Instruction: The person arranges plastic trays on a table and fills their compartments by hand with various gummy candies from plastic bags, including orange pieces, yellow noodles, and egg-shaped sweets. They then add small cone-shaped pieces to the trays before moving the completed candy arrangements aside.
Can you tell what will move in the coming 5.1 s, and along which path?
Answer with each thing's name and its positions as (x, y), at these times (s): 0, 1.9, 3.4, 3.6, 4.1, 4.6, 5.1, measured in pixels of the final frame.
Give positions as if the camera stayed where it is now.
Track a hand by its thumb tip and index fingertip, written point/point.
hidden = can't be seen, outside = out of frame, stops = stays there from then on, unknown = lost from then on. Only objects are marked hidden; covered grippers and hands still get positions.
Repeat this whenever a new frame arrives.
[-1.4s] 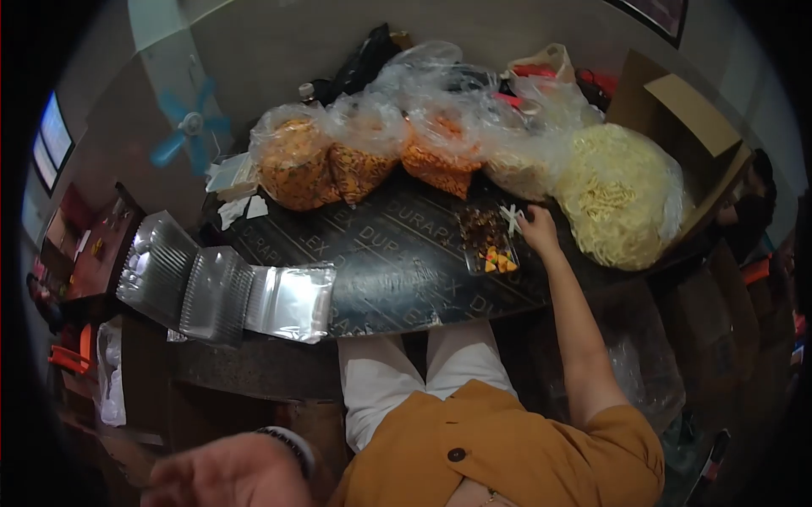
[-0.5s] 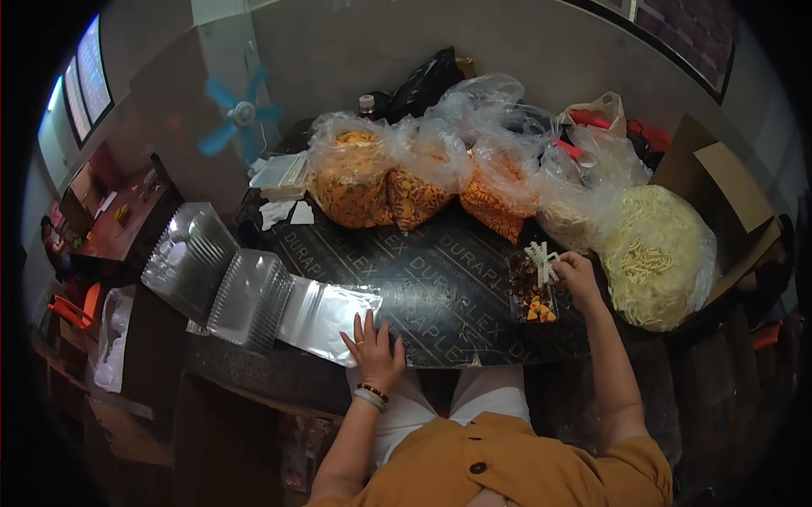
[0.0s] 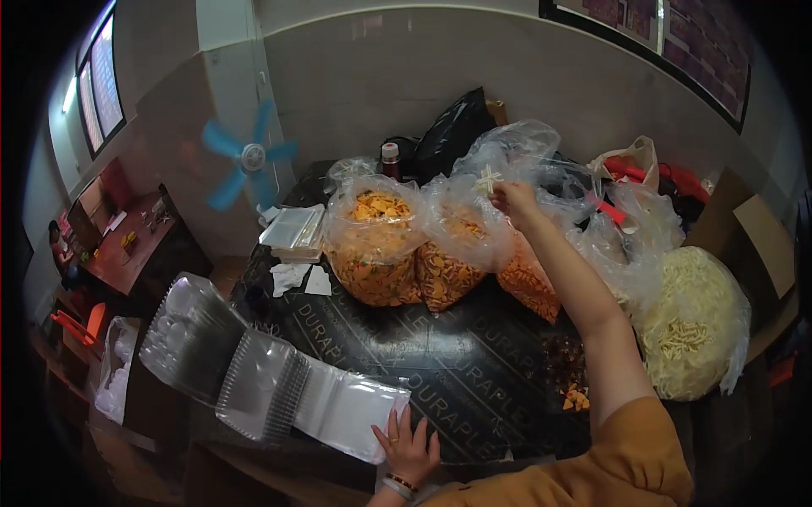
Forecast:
clear tray of brown and yellow candies: (567, 374) (567, 374) (567, 374) (567, 374) (571, 374) (570, 373) (599, 371)
right hand: (496, 185)/(494, 188) (721, 299)/(722, 275) unknown

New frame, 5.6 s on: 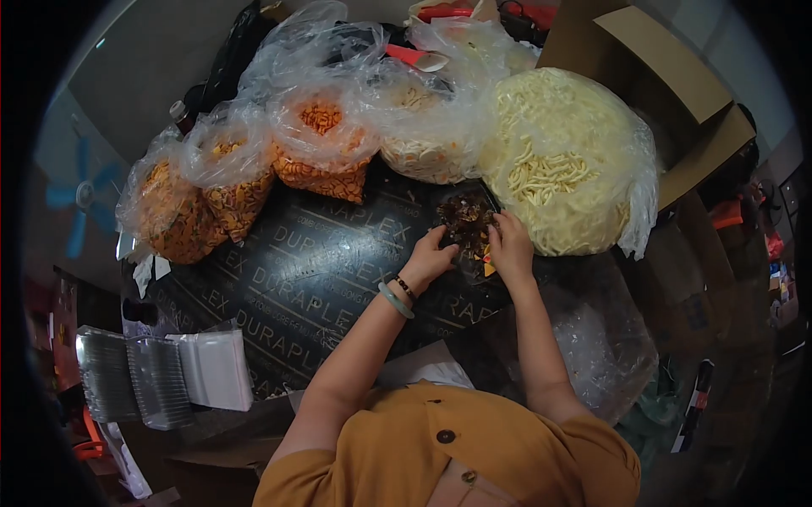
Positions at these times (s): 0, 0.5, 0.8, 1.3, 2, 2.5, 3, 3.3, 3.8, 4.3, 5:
clear compartment tray: hidden hidden hidden (94, 372) (86, 378) (86, 376) (55, 360) (85, 352) (195, 295) (273, 287) (279, 293)
clear compartment tray: hidden hidden hidden (94, 372) (86, 377) (86, 375) (55, 358) (87, 349) (200, 292) (275, 285) (267, 296)
clear compartment tray: hidden hidden hidden (94, 372) (86, 377) (86, 375) (55, 358) (87, 349) (200, 292) (275, 285) (266, 296)
clear compartment tray: hidden hidden hidden (94, 372) (86, 377) (86, 375) (55, 358) (87, 349) (199, 293) (274, 285) (265, 296)
left hand: (458, 245)/(443, 227) (433, 280)/(426, 258) (335, 330)/(330, 305) (91, 382)/(89, 387) (94, 384)/(94, 390) (95, 387)/(94, 385) (66, 386)/(67, 388) (82, 392)/(88, 390) (207, 310)/(195, 289) (262, 287)/(263, 266) (254, 298)/(252, 281)
right hand: (493, 227)/(496, 214) (481, 199)/(481, 194) (480, 199)/(483, 192) (321, 253)/(320, 240) (105, 383)/(97, 379) (102, 376)/(92, 380) (99, 376)/(94, 378) (107, 320)/(105, 330) (210, 305)/(206, 305) (283, 282)/(273, 287) (288, 286)/(291, 254)

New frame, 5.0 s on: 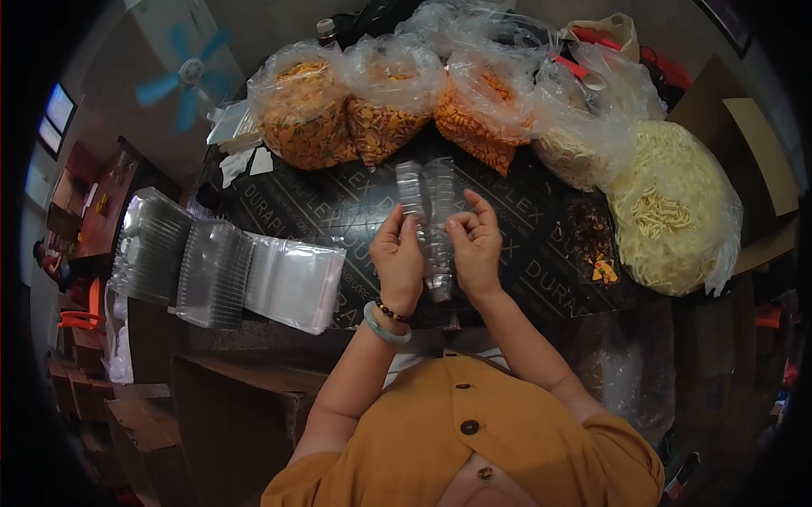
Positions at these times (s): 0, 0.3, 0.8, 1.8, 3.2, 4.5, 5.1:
clear compartment tray: (441, 222) (454, 228) (461, 223) stops
clear compartment tray: (417, 222) (409, 233) (411, 240) (389, 245) (392, 257) (439, 279) (443, 268)
clear compartment tray: (416, 222) (409, 233) (412, 239) (393, 244) (401, 248) (354, 249) (369, 255)
clear compartment tray: (415, 222) (407, 233) (411, 239) (392, 244) (397, 242) (347, 192) (345, 194)
left hand: (408, 218)/(408, 202) (400, 217)/(399, 204) (400, 222)/(401, 208) (380, 232)/(376, 215) (382, 266)/(398, 231) (323, 236)/(324, 238) (341, 232)/(342, 231)
right hand: (454, 218)/(465, 191) (474, 212)/(490, 184) (421, 231)/(418, 212) (396, 241)/(398, 219) (396, 244)/(406, 211) (431, 248)/(437, 227) (413, 249)/(422, 218)

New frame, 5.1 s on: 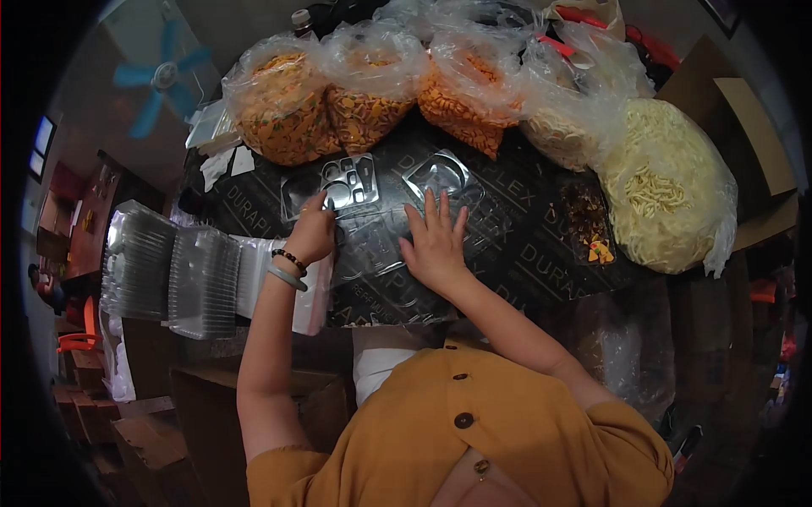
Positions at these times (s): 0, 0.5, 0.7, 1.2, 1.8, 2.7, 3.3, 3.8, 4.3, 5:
clear compartment tray: (457, 196) (462, 185) (474, 175) stops
clear compartment tray: (438, 260) (488, 239) stops
clear compartment tray: (359, 248) (365, 248) (378, 244) stops
clear compartment tray: (330, 188) (344, 186) (357, 182) stops
orange ridged gummy: hidden hidden hidden hidden hidden (530, 131) (497, 173) (502, 169) (496, 163) (496, 163)
orange ridged gummy: hidden hidden hidden hidden hidden (530, 129) (506, 157) (506, 167) (524, 212) (497, 224)
orange ridged gummy: hidden hidden hidden hidden hidden (532, 129) (507, 156) (507, 166) (529, 212) (528, 224)
orange ridged gummy: hidden hidden hidden hidden hidden (534, 134) hidden hidden (530, 215) (530, 227)
left hand: (329, 228)/(329, 227) (377, 227)/(370, 199) (399, 213)/(387, 195) (436, 236)/(421, 215) (381, 98)/(358, 103) (462, 242)/(456, 207) (489, 294)/(487, 251) (491, 291)/(484, 259) (492, 287)/(482, 256) (501, 275)/(486, 246)
right hand: (405, 241)/(412, 208) (460, 223)/(453, 205) (459, 213)/(459, 194) (483, 58)/(489, 49) (456, 77)/(454, 88) (509, 125)/(511, 130) (488, 157)/(504, 164) (494, 168)/(498, 167) (506, 215)/(513, 214) (514, 225)/(518, 218)

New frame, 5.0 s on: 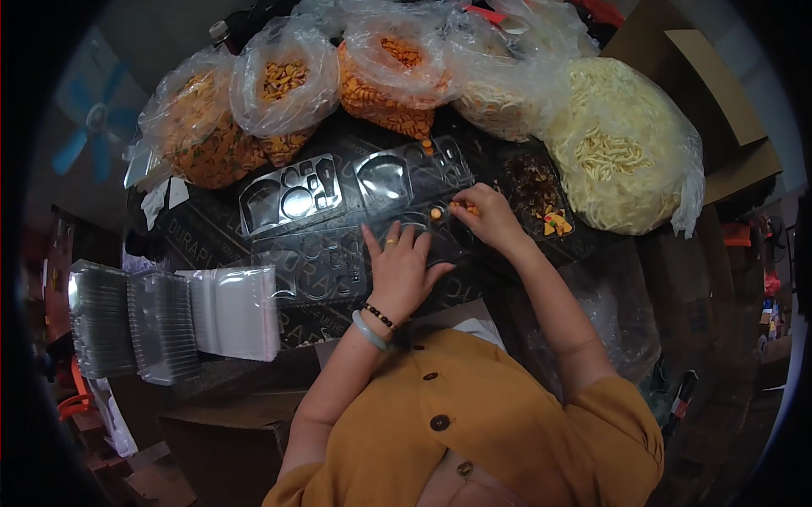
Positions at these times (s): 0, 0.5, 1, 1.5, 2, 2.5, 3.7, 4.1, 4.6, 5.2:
orange ridged gummy: (436, 213) (456, 207) (459, 207) hidden hidden hidden (463, 206) stops
orange ridged gummy: (469, 209) (482, 202) (480, 200) (325, 171) (305, 166) stops
orange ridged gummy: (473, 210) (487, 207) (486, 204) (327, 171) (317, 150) hidden (335, 242) (336, 242) (335, 235) (334, 227)
left hand: (447, 268)/(427, 241) (449, 206)/(444, 205) (453, 215)/(451, 212) (328, 239)/(297, 216) (331, 243)/(298, 220) (336, 240)/(298, 218) (357, 286)/(304, 245) (356, 287)/(303, 247) (360, 286)/(305, 249) (368, 275)/(331, 239)
right hand: (455, 212)/(459, 203) (461, 202)/(462, 202) (460, 196)/(461, 199) (310, 181)/(318, 166) (299, 156)/(303, 146) (309, 177)/(307, 171) (323, 218)/(318, 218) (333, 225)/(329, 222) (347, 246)/(343, 241) (382, 11)/(393, 16)

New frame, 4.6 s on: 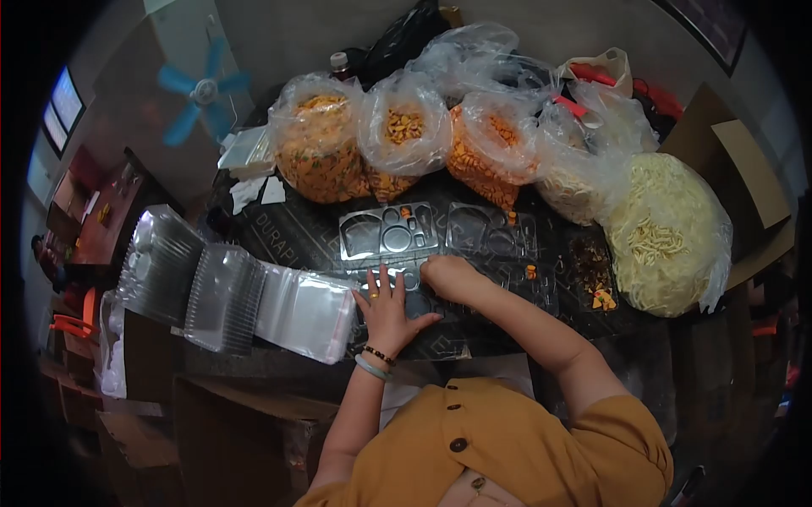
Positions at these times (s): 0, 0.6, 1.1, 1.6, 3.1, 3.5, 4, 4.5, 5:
yellow and red gummy: hidden hidden hidden hidden hidden (473, 247) (490, 245) (536, 285) (521, 275)
handful of yellow and red gummies: hidden hidden hidden hidden (470, 242) (472, 248) (476, 246) (491, 273) (480, 276)
left hand: (437, 318)/(397, 276) (448, 310)/(424, 273) (454, 301)/(427, 267) (445, 289)/(420, 256) (474, 244)/(471, 240) (478, 250)/(474, 243) (486, 241)/(488, 238) (507, 272)/(507, 267) (495, 273)/(494, 272)
right hand: (433, 282)/(430, 278) (505, 99)/(510, 104) (402, 123)/(396, 110) (406, 120)/(400, 109) (526, 227)/(528, 225) (516, 225)/(519, 220) (497, 247)/(491, 245) (537, 286)/(542, 284) (526, 277)/(525, 270)

